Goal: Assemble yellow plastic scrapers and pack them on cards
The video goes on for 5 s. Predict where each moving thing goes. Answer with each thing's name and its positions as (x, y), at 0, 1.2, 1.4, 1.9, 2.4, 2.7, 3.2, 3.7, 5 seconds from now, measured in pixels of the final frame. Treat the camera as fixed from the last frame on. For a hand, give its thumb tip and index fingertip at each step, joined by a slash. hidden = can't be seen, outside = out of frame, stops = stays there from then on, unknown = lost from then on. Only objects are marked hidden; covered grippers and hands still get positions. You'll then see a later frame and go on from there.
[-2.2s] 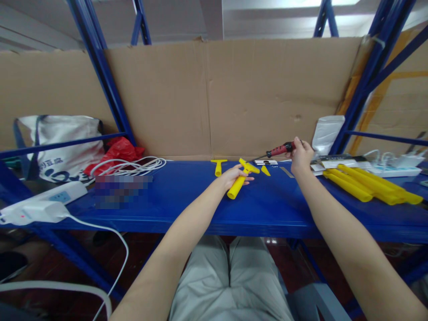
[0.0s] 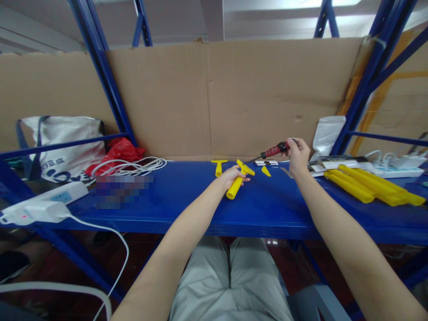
red and black screwdriver: (271, 152) (264, 152) (265, 154) (264, 151) (264, 154) stops
left hand: (245, 177)/(244, 165) (238, 176)/(234, 161) stops
right hand: (287, 136)/(288, 143) (281, 140)/(284, 148) (281, 142)/(283, 148) (282, 138)/(284, 147) (283, 141)/(280, 146) (281, 140)/(283, 148) (283, 141)/(281, 147) (280, 142)/(283, 148) (280, 145)/(277, 147)

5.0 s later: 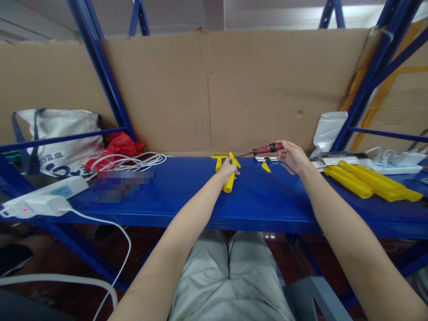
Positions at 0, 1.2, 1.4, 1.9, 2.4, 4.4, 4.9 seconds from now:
red and black screwdriver: (263, 150) (263, 148) (263, 147) (265, 149) (264, 148) (266, 165) (270, 172)
right hand: (281, 141)/(278, 142) (280, 139)/(282, 144) (280, 138)/(284, 144) (283, 135)/(278, 142) (280, 137)/(282, 146) (274, 156)/(279, 160) unknown

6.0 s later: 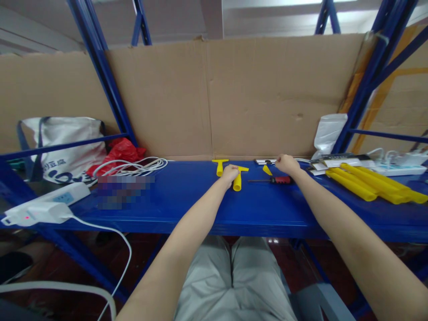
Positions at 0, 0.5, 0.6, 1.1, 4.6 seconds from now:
yellow plastic scraper: (237, 178) (238, 179) (239, 179) (239, 179) (249, 173)
black and white packaging card: (266, 161) (266, 161) (266, 161) (263, 162) (240, 157)
left hand: (238, 173)/(241, 167) (238, 171)/(238, 164) (238, 171)/(238, 164) (239, 171)/(240, 164) (235, 152)/(237, 151)
right hand: (277, 161)/(276, 161) (268, 163)/(272, 161) (269, 164)/(272, 162) (268, 162)/(272, 161) (248, 155)/(256, 158)

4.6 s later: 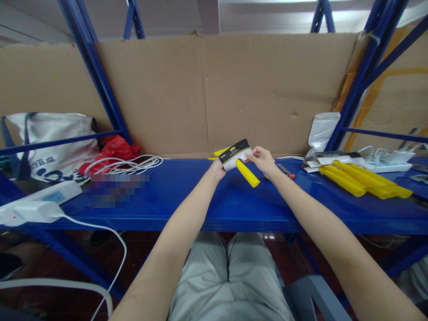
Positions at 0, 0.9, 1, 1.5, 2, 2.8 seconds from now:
yellow plastic scraper: (245, 170) (255, 173) (256, 173) (253, 175) (250, 173) (247, 168)
left hand: (231, 149)/(233, 148) (225, 141)/(236, 149) (227, 141)/(236, 150) (233, 159)/(231, 156) (230, 162)/(230, 157) (228, 160)/(229, 159)
right hand: (243, 153)/(251, 155) (248, 148)/(255, 153) (248, 149)/(254, 152) (240, 164)/(243, 155) (240, 170)/(240, 156) (245, 168)/(240, 169)

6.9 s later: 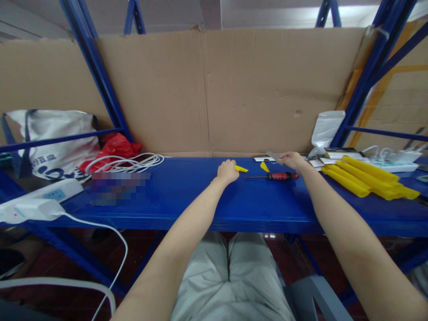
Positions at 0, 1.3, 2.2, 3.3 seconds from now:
gray metal scraper blade: (274, 156) (252, 157) (248, 156) (248, 158)
left hand: (234, 170)/(235, 166) (241, 168)/(244, 161) (239, 168)/(249, 162) (243, 169)/(248, 162)
right hand: (277, 162)/(277, 161) (256, 164)/(257, 164) (253, 164)/(254, 165) (250, 164)/(253, 166)

